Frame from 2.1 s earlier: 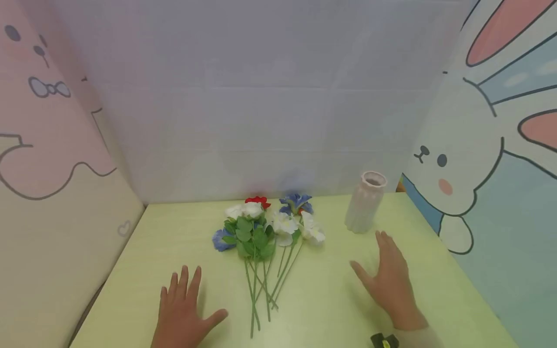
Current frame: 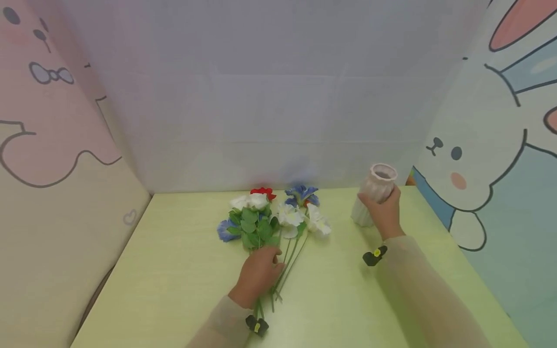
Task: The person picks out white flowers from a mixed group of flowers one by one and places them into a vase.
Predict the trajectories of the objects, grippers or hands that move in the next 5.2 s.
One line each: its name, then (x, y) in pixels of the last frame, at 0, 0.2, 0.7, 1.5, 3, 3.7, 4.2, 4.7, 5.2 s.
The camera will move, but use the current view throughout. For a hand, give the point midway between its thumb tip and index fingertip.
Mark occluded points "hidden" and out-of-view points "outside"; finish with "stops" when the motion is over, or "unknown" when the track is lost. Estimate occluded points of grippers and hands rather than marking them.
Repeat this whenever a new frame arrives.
pale pink ribbed vase: (374, 194) (374, 195) (372, 197) (361, 208) (338, 220) (334, 224) stops
white iris: (315, 223) (315, 223) (315, 223) (317, 223) (299, 203) (298, 190) (296, 160) (287, 146) (285, 131)
left hand: (281, 260) (282, 262) (287, 264) (290, 257) (292, 238) (296, 227) (303, 198) (302, 181) (302, 166)
right hand: (374, 187) (374, 187) (371, 191) (362, 201) (335, 216) (331, 220) stops

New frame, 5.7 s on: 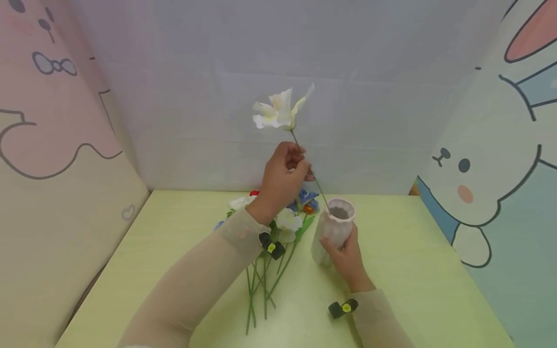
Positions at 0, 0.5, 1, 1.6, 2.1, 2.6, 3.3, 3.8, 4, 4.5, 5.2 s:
white iris: (286, 119) (300, 132) (314, 144) (324, 152) (338, 158) (348, 164) (354, 208) (353, 202) stops
left hand: (306, 158) (314, 168) (323, 179) (326, 185) (335, 191) (338, 196) (332, 203) (315, 203) (307, 214) (278, 245) (268, 251)

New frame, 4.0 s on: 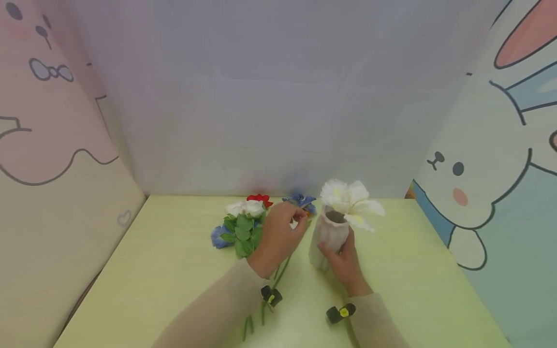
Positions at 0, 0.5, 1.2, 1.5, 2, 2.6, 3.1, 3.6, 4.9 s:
white iris: (283, 224) (283, 224) (283, 224) (283, 224) (283, 224) (288, 219) (287, 217) (268, 210) (268, 197)
left hand: (303, 218) (275, 249) (265, 256) (266, 259) (267, 262) (267, 264) (269, 263) (270, 259) (267, 245)

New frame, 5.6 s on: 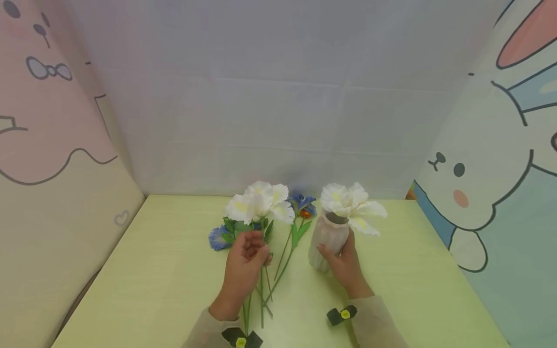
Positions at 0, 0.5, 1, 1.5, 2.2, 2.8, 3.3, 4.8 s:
white iris: (261, 208) (264, 204) (273, 205) (295, 194) (302, 165) (293, 151) (280, 143) (297, 154)
left hand: (265, 242) (269, 236) (279, 227) (285, 210) (295, 190) (296, 180) (291, 174) (309, 182)

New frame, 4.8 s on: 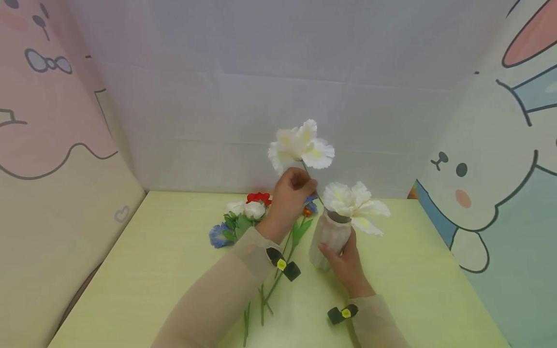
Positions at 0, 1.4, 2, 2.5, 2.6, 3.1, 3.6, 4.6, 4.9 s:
white iris: (300, 152) (338, 169) (341, 179) (339, 187) (339, 187) (333, 189) stops
left hand: (312, 180) (335, 189) (335, 197) (330, 204) (330, 202) (316, 202) (288, 216) (250, 236) (248, 240)

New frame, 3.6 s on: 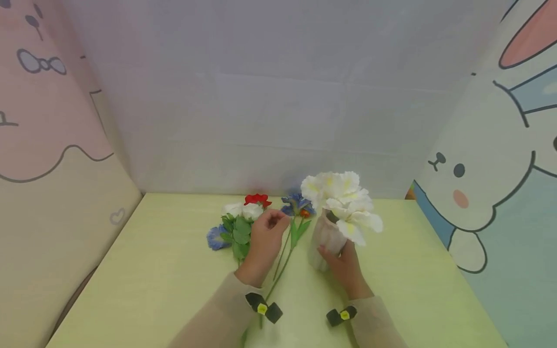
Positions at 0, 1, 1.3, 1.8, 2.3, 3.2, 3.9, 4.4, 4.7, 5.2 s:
white rose with leafy stem: (248, 230) (248, 230) (248, 230) (248, 230) (248, 230) (250, 234) (250, 228) (254, 223) (255, 221) (250, 217)
left hand: (286, 218) (248, 238) (246, 242) (248, 251) (250, 260) (252, 263) (253, 256) (250, 249) stops

